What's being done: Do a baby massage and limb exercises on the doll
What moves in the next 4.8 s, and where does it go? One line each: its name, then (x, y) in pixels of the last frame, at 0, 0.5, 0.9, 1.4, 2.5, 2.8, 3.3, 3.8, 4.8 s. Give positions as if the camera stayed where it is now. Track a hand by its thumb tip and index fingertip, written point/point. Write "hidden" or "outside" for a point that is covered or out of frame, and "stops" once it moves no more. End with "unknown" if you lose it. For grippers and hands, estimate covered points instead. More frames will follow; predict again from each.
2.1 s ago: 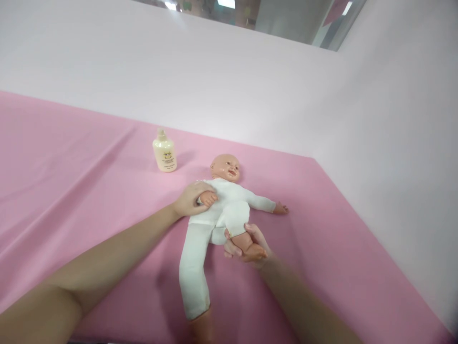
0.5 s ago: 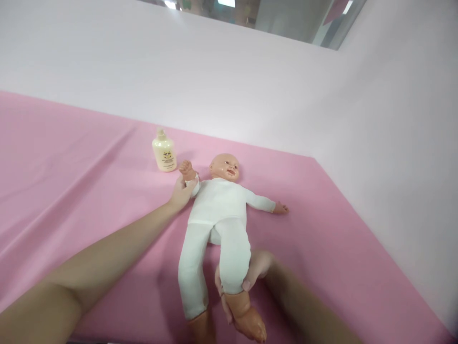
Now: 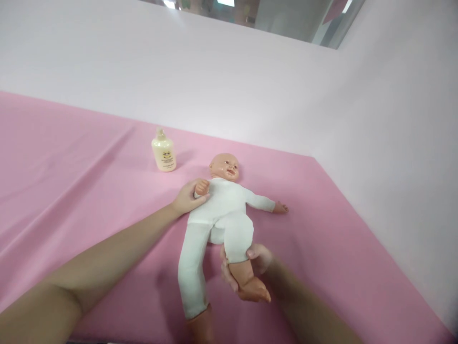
left hand: (211, 194)/(207, 190) (211, 196)/(211, 189) (211, 196)/(210, 189) (211, 195)/(210, 188) (210, 198)/(211, 190) (209, 195)/(210, 188) (209, 194)/(209, 188) (211, 196)/(211, 189) (202, 180)/(200, 180)
right hand: (248, 253)/(225, 264) (246, 235)/(228, 250) (246, 238)/(226, 250) (244, 240)/(224, 255) (251, 222)/(231, 237) (249, 225)/(229, 239) (247, 229)/(227, 243) (248, 227)/(227, 241) (235, 287)/(214, 277)

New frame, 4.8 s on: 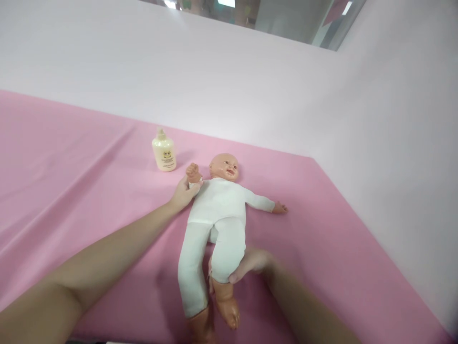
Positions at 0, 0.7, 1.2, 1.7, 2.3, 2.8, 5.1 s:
left hand: (202, 179)/(200, 179) (208, 203)/(211, 195) (206, 186)/(203, 185) (190, 168)/(190, 171) (191, 169)/(191, 171) (203, 181)/(200, 179) (184, 166)/(182, 164)
right hand: (233, 283)/(213, 274) (250, 215)/(231, 229) (249, 221)/(228, 235) (242, 288)/(214, 284) unknown

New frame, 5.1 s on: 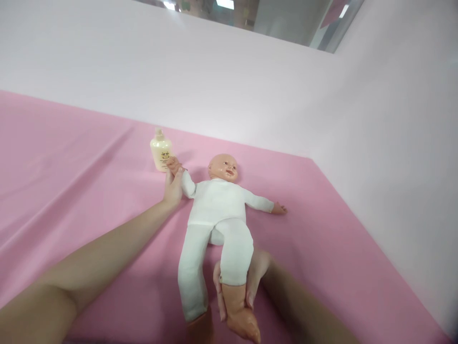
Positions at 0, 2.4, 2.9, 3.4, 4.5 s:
left hand: (182, 167)/(181, 165) (178, 166)/(178, 170) (181, 168)/(181, 169) (200, 185)/(198, 184) (207, 204)/(213, 196)

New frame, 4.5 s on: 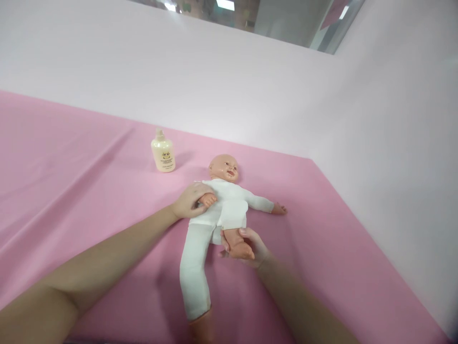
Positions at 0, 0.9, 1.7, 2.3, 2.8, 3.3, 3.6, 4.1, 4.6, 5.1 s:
left hand: (208, 203)/(214, 195) (195, 176)/(196, 175) (197, 178)/(197, 177) (204, 188)/(202, 188) (205, 190)/(204, 189) (207, 202)/(213, 194) (207, 205)/(213, 197) (205, 191)/(206, 188) (200, 182)/(199, 182) (206, 198)/(210, 191)
right hand: (239, 228)/(224, 234) (242, 287)/(212, 278) (239, 294)/(212, 287) (240, 257)/(219, 262) (240, 249)/(220, 251) (243, 222)/(227, 228) (242, 220)/(227, 226) (233, 239)/(216, 240) (229, 271)/(210, 263) (242, 233)/(222, 237)

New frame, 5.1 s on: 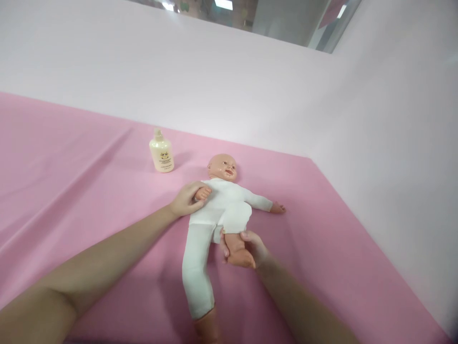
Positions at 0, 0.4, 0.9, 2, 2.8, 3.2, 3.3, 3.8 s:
left hand: (205, 198)/(209, 190) (207, 203)/(212, 196) (207, 202)/(212, 194) (206, 196)/(208, 188) (199, 181)/(197, 182) (180, 167)/(183, 171) (177, 166)/(180, 170) (174, 171)/(167, 166)
right hand: (241, 233)/(221, 237) (240, 223)/(223, 231) (237, 231)/(220, 236) (230, 260)/(211, 255) (229, 282)/(208, 269) (229, 285)/(208, 270) (231, 286)/(208, 271) (239, 280)/(206, 272)

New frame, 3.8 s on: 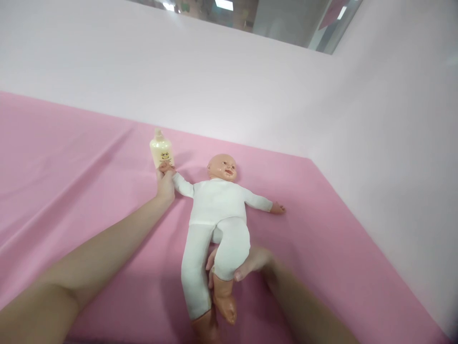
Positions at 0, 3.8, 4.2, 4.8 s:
left hand: (174, 171)/(168, 166) (200, 198)/(212, 214) (175, 233)/(199, 248) (152, 266)/(179, 275)
right hand: (239, 281)/(206, 272) (240, 214)/(234, 199) (264, 192)/(269, 184) (268, 191)/(275, 185)

